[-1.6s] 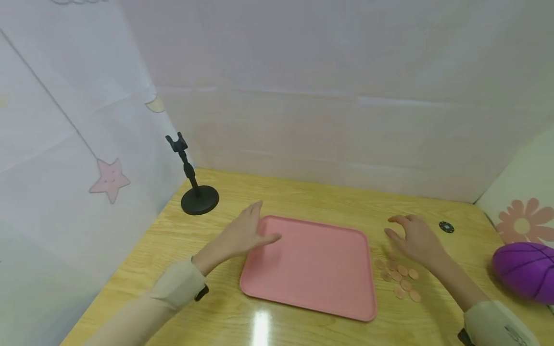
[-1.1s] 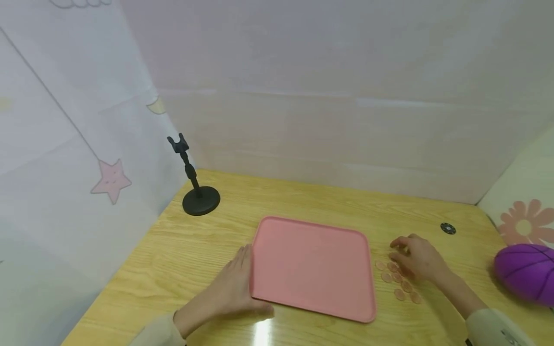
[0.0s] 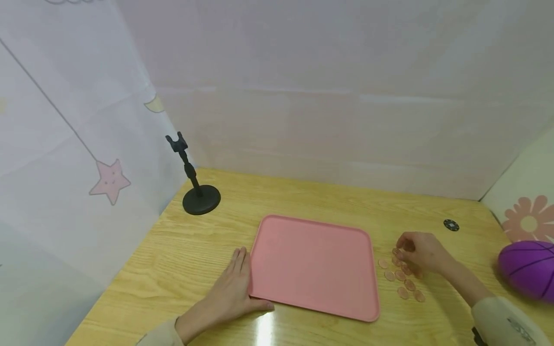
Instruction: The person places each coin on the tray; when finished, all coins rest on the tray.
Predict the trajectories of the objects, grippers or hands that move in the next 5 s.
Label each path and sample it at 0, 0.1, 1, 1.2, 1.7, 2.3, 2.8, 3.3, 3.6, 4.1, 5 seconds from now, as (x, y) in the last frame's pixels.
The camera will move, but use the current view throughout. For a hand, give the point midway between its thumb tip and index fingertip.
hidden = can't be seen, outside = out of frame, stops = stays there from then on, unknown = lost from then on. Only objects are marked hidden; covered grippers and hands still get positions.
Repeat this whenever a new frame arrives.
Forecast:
copper coin: (397, 259) (397, 260) (403, 251) (403, 251) (386, 234) (295, 223) (296, 229) stops
right hand: (390, 253) (389, 252) (391, 251) (391, 252) (377, 235) (289, 224) (289, 230) (290, 231) (301, 227) (400, 254) (408, 269)

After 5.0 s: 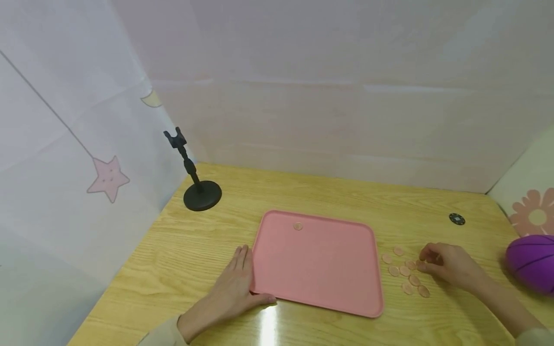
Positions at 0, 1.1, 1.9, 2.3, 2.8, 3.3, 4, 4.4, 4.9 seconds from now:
copper coin: (422, 265) (333, 222) (323, 225) stops
copper coin: (414, 280) (414, 280) (414, 280) (414, 280) (414, 280) (414, 280) (415, 273) (383, 235) (349, 225)
right hand: (412, 265) (327, 221) (317, 225) (321, 223) (395, 257) (407, 276) (404, 272) (376, 234) (342, 223)

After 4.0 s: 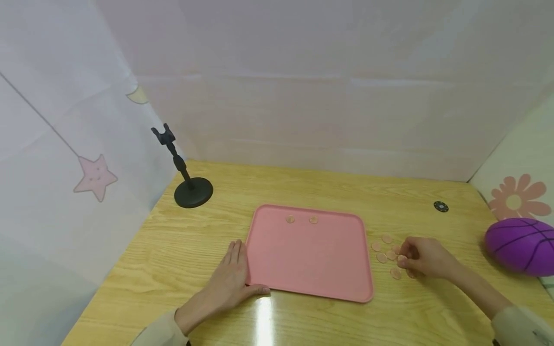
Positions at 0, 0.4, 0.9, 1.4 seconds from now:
copper coin: (402, 259) (371, 225) (339, 216) (343, 220)
right hand: (392, 259) (365, 225) (332, 215) (337, 217)

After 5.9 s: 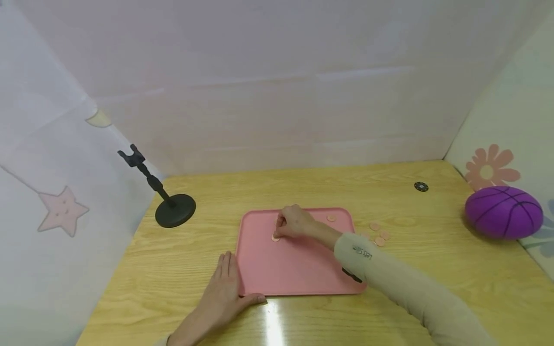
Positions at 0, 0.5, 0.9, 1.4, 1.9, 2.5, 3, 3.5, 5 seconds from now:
copper coin: (384, 235) (384, 235) (384, 235) (387, 236) (361, 217) (299, 234) stops
right hand: (271, 232) (354, 220) (379, 237) (378, 235) (350, 219) (291, 234) (291, 234) (291, 234) (372, 239)

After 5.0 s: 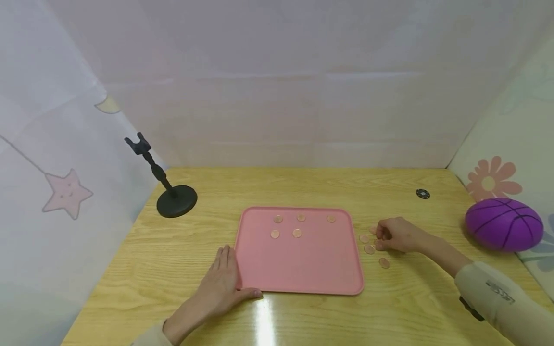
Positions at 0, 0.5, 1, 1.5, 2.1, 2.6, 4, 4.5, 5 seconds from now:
copper coin: (378, 244) (364, 229) (288, 235) (275, 244) stops
copper coin: (364, 238) hidden hidden hidden hidden hidden (365, 238) (364, 236) (356, 227)
right hand: (370, 242) (356, 230) (283, 234) (269, 244) (305, 230) (374, 233) (357, 238) (355, 236) (350, 228)

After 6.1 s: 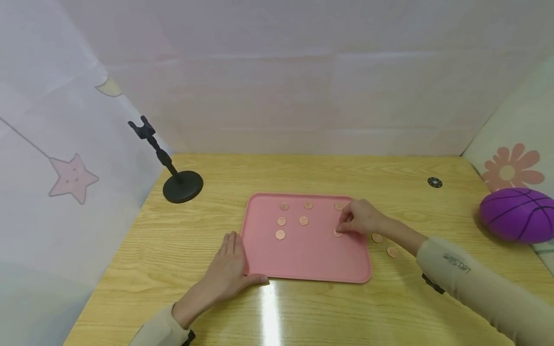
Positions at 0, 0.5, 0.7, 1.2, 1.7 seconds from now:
right hand: (334, 229) (373, 215) stops

